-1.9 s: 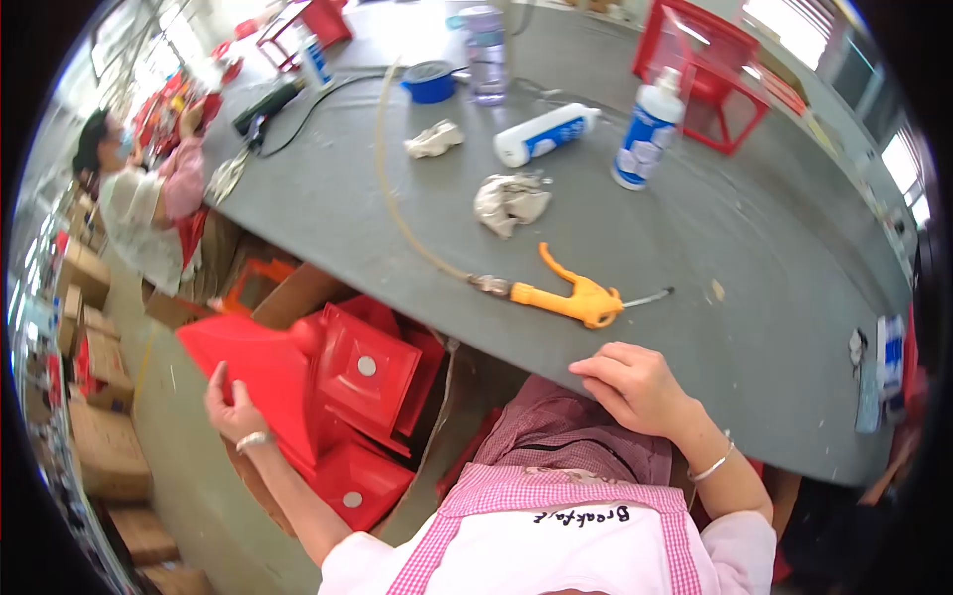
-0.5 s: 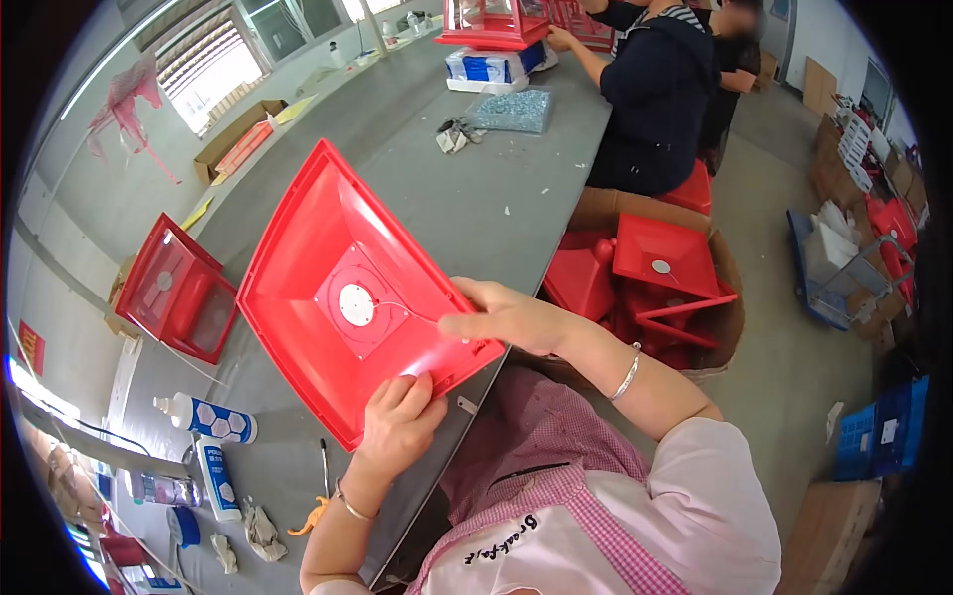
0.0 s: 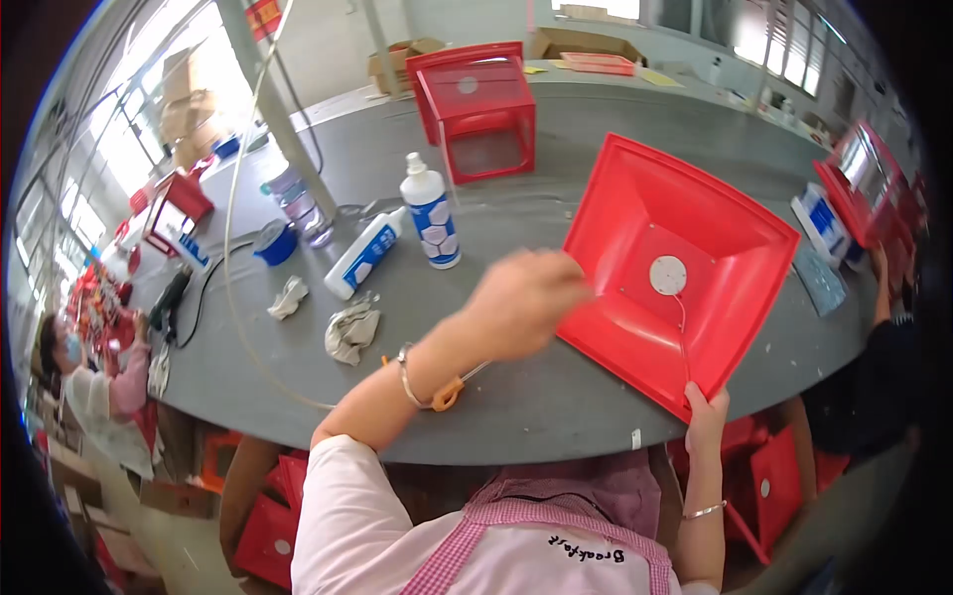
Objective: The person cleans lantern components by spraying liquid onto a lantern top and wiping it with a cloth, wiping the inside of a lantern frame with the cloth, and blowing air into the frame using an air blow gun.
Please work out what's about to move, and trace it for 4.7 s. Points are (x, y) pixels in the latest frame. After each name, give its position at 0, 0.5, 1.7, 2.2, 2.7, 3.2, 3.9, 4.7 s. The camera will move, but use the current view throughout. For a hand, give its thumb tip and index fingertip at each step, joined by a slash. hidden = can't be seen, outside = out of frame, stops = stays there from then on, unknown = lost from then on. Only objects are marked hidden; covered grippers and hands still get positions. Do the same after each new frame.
red plastic lantern top: (673, 277) (667, 278) (685, 277) (689, 282) (686, 292) (683, 294) stops
white spray bottle with blue hexagon label: (430, 216) (430, 216) (553, 280) (540, 291) (553, 375) (646, 361) (641, 277) (606, 265)
left hand: (558, 307)/(584, 292) (456, 192)/(419, 138) (597, 278)/(620, 222) (592, 295)/(618, 239) (609, 390)/(660, 346) (701, 370)/(752, 320) (689, 281)/(722, 219) (653, 260)/(677, 196)
right hand: (690, 384)/(695, 362) (692, 386)/(698, 368) (703, 377)/(709, 348) (699, 391)/(709, 362) (690, 410)/(702, 378) (680, 422)/(696, 392) stops

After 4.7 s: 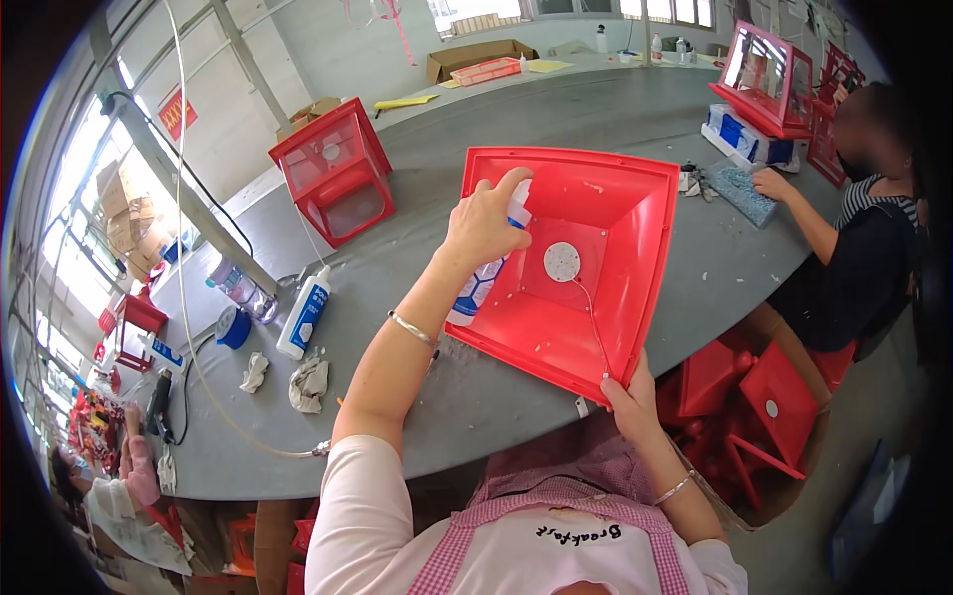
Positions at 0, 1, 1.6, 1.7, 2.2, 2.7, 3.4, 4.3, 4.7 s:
white spray bottle with blue hexagon label: (490, 259) (354, 251) stops
crumpled grey-white wiping cloth: (308, 382) (308, 382) (411, 298) (472, 280) (579, 357) (578, 316) (515, 214) (511, 180) (609, 179)
left hand: (521, 239)/(525, 174) (298, 324)/(288, 307) (396, 308)/(401, 280) (456, 290)/(460, 265) (542, 360)/(556, 351) (561, 328)/(576, 317) (494, 227)/(508, 217) (515, 189)/(512, 177) (588, 190)/(597, 178)
right hand: (609, 378)/(616, 347) (611, 368)/(622, 328) (600, 373)/(612, 329) (597, 378)/(608, 332) (599, 379)/(607, 341) (599, 381)/(607, 341) (622, 384)/(632, 333) (616, 394)/(629, 336) (631, 374)/(638, 315)

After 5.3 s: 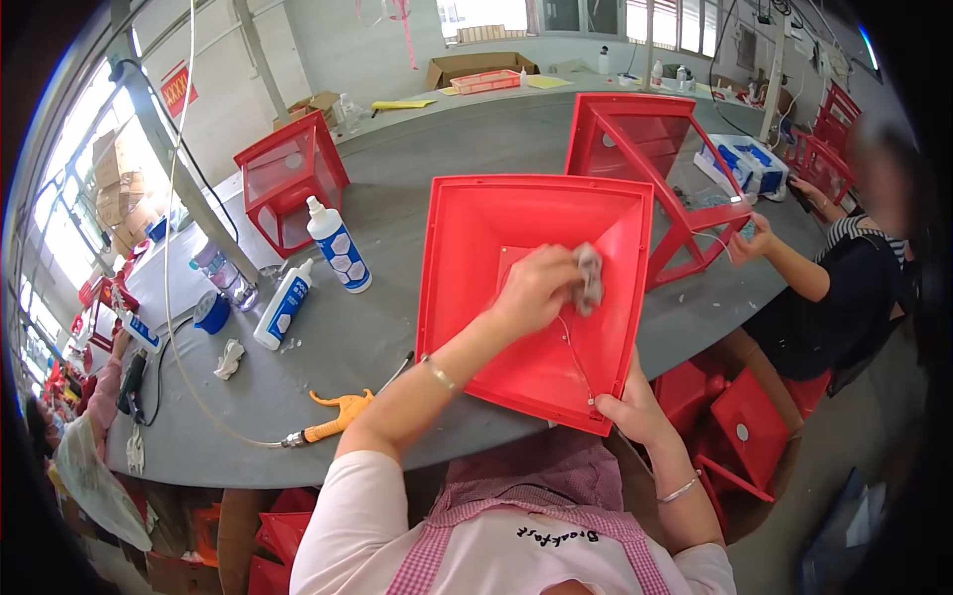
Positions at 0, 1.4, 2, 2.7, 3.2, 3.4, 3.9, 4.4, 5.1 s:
red plastic lantern top: (533, 295) (500, 301) (506, 301) (504, 298) (503, 298) (505, 300) (507, 300) (506, 298) (519, 302)
crumpled grey-white wiping cloth: (587, 278) (551, 303) (490, 326) (526, 329) (480, 271) (479, 287) (477, 307) (501, 333) (496, 423)
left hand: (567, 291)/(582, 280) (538, 308)/(543, 301) (472, 328)/(480, 319) (503, 329)/(516, 320) (471, 274)/(477, 262) (462, 294)/(468, 283) (463, 320)/(472, 307) (486, 339)/(497, 331) (472, 419)/(480, 409)
right hand: (599, 395)/(605, 334) (582, 400)/(582, 346) (578, 400)/(578, 346) (578, 401)/(577, 349) (577, 398)/(579, 346) (577, 398)/(579, 345) (576, 399)/(583, 343) (577, 398)/(578, 348) (589, 398)/(595, 352)

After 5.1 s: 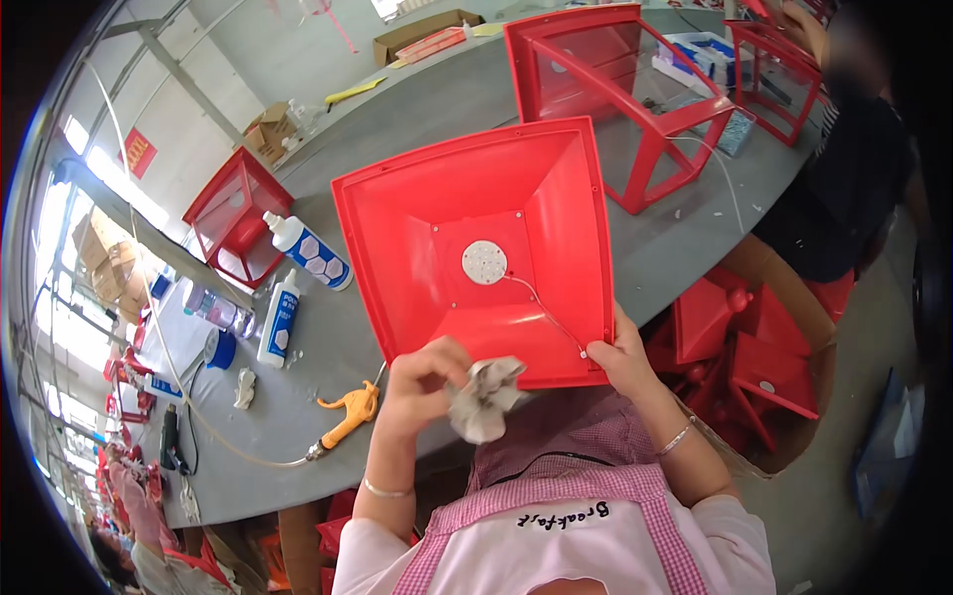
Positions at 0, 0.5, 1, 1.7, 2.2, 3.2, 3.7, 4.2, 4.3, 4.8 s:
red plastic lantern top: (484, 260) (753, 320) (768, 346) (778, 326) stops
crumpled grey-white wiping cloth: (485, 397) (566, 452) (555, 429) (496, 392) (459, 413) (457, 427) (460, 420) (476, 413) (479, 412) (475, 389)
red lantern frame with clear panes: (618, 101) (618, 101) (618, 101) (618, 101) (597, 104) (318, 356) (318, 356) (318, 356) (318, 356) (340, 306)
left hand: (460, 398)/(464, 386) (539, 447)/(550, 438) (524, 427)/(543, 416) (476, 397)/(477, 376) (447, 411)/(448, 393) (448, 419)/(447, 400) (452, 418)/(450, 400) unknown
right hand: (591, 346)/(587, 294) (772, 443)/(786, 408) (762, 392)/(775, 381) (684, 201)/(690, 172) (677, 99)/(658, 102) (432, 398)/(412, 368) (473, 65)/(473, 31) unknown

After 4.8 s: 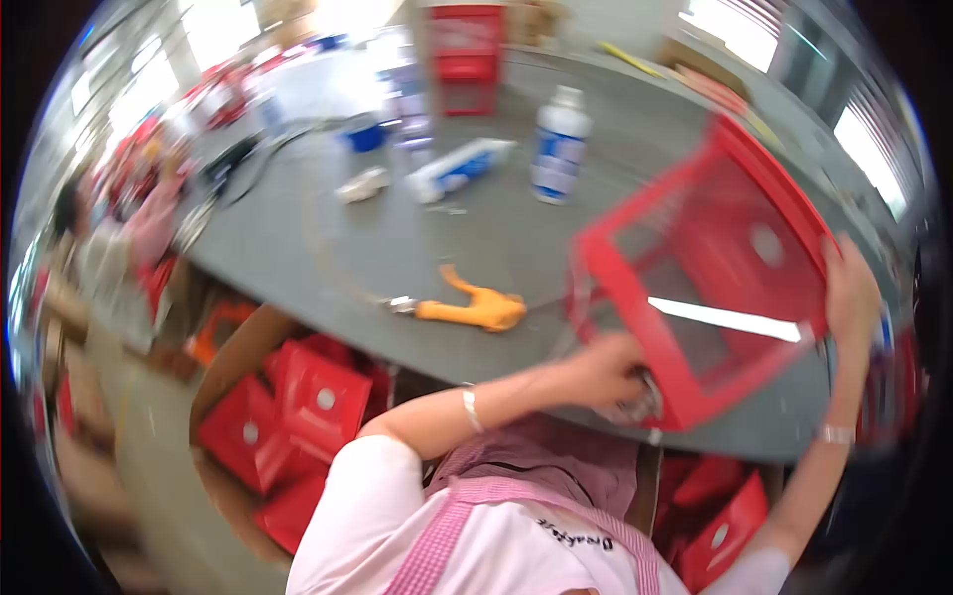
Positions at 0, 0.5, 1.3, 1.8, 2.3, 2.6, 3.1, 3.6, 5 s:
crumpled grey-white wiping cloth: (633, 405) (653, 358) (687, 265) (633, 362) (704, 364) (727, 348) (738, 348) (657, 272) (649, 372)
red lantern frame with clear panes: (707, 283) (785, 312) (787, 317) (780, 324) (785, 323) (787, 325) (783, 317) (788, 321) (755, 284)
left hand: (636, 388)/(655, 375) (642, 353)/(646, 342) (697, 286)/(704, 286) (621, 358)/(641, 358) (683, 342)/(702, 346) (705, 332)/(725, 334) (733, 343)/(745, 346) (639, 310)/(642, 304) (634, 387)/(653, 375)
right hand: (835, 244)/(842, 239) (829, 249)/(837, 262) (834, 245)/(838, 260) (836, 261)/(831, 266) (838, 260)/(833, 263) (838, 259)/(832, 267) (831, 248)/(830, 261) (832, 250)/(834, 266) (802, 181)/(817, 184)

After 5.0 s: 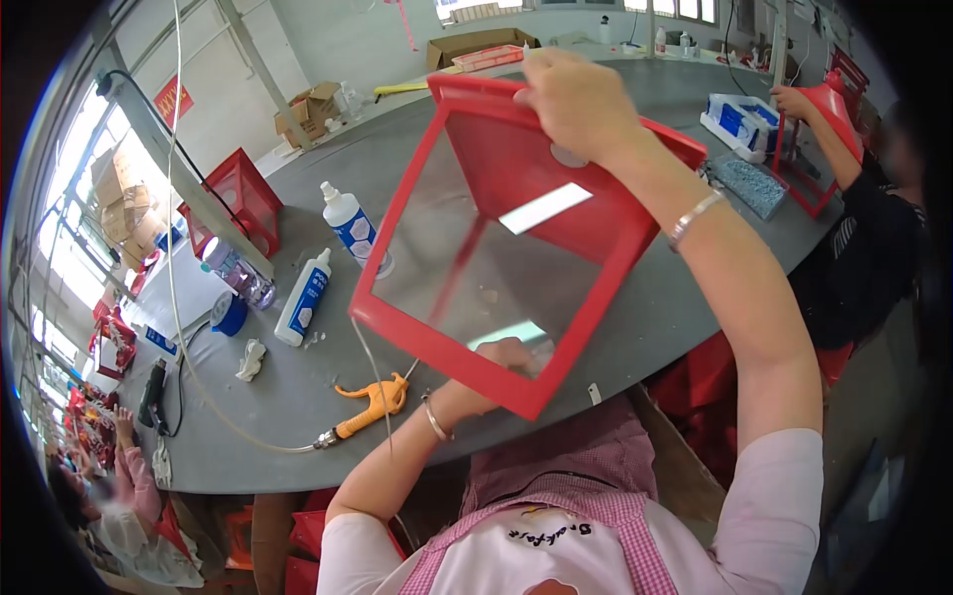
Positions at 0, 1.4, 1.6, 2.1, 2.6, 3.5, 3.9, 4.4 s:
crumpled grey-white wiping cloth: (533, 357) hidden (519, 309) hidden hidden (544, 302) (557, 299) hidden
red lantern frame with clear panes: (514, 238) (585, 257) (585, 259) (584, 260) (588, 261) (591, 260) (572, 249) (575, 246)
left hand: (529, 378)/(539, 356) (562, 377)/(572, 367) (537, 341)/(528, 332) (590, 301)/(584, 294) (615, 292)/(620, 282) (538, 342)/(553, 333) (560, 325)/(566, 318) (610, 338)/(618, 331)
right hand: (520, 95)/(539, 81) (713, 241)/(716, 236) (714, 241)/(716, 235) (714, 241)/(716, 235) (710, 243)/(715, 237) (709, 245)/(719, 238) (742, 134)/(738, 116) (600, 113)/(617, 98)

